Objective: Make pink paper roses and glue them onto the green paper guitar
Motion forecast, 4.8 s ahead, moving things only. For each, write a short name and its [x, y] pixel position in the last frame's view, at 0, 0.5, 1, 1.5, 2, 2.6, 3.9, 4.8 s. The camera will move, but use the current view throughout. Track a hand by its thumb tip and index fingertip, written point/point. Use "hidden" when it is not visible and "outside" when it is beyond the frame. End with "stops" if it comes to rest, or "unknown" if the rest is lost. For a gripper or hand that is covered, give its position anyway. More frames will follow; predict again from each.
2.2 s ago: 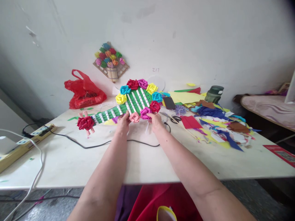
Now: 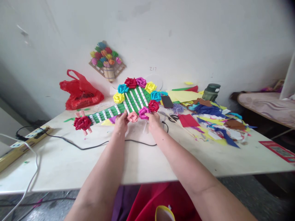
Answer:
right hand: [146, 114]/[147, 111] [145, 114]/[148, 111] [154, 108]/[155, 107] [140, 115]/[145, 107] [143, 112]/[147, 105] [156, 107]/[157, 101] [157, 108]/[157, 102] [144, 113]/[144, 107]

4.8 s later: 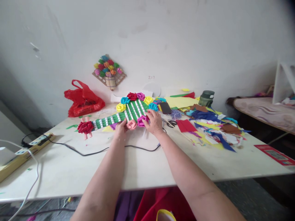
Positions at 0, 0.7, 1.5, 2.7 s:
right hand: [143, 119]/[144, 114] [157, 111]/[154, 114] [160, 112]/[159, 112] [151, 116]/[151, 116]

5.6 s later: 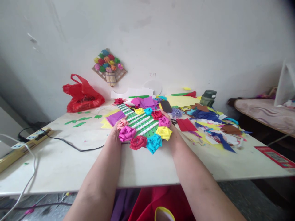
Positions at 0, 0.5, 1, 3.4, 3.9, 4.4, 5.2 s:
green paper guitar with colorful roses: [136, 121] [142, 114] [145, 111] [142, 109] [142, 109] [141, 108] [129, 102]
right hand: [164, 111]/[162, 114] [166, 108]/[163, 112] [168, 107]/[165, 108] unknown

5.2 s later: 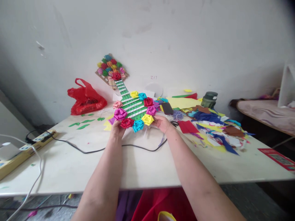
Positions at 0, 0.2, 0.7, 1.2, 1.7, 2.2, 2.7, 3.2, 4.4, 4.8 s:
left hand: [123, 121]/[121, 117] [123, 121]/[122, 118] [123, 121]/[122, 118] [123, 121]/[122, 117] [123, 121]/[122, 118] [124, 121]/[125, 118] [126, 122]/[126, 118] [128, 121]/[127, 117] [130, 119]/[126, 116] [129, 119]/[126, 116]

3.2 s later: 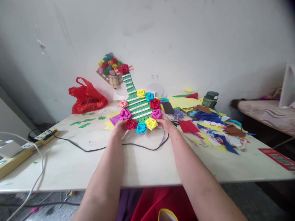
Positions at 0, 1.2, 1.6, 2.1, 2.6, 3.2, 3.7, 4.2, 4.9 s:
green paper guitar with colorful roses: [136, 103] [133, 101] [133, 101] [134, 102] [136, 109] stops
left hand: [128, 120]/[128, 116] [131, 118]/[127, 115] [130, 118]/[127, 115] [130, 118]/[127, 115] [129, 120]/[128, 118] [129, 121]/[128, 119] [129, 121]/[128, 119] [124, 115]/[127, 114] [122, 119]/[122, 117]

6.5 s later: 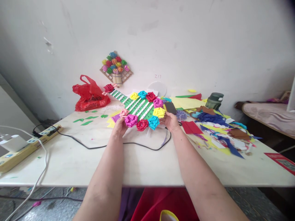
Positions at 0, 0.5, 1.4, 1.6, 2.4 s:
green paper guitar with colorful roses: [134, 106] [124, 103] [119, 100] [123, 100] [119, 107]
white hot glue gun with black cord: hidden [156, 125] [150, 124] [146, 123] [143, 125]
left hand: [128, 118]/[126, 114] [123, 116]/[122, 112] [119, 113]/[117, 112] [122, 113]/[119, 112] [119, 116]/[118, 114]
right hand: [165, 113]/[160, 112] [157, 122]/[160, 121] [152, 126]/[152, 123] [149, 125]/[149, 123] [141, 123]/[141, 123]

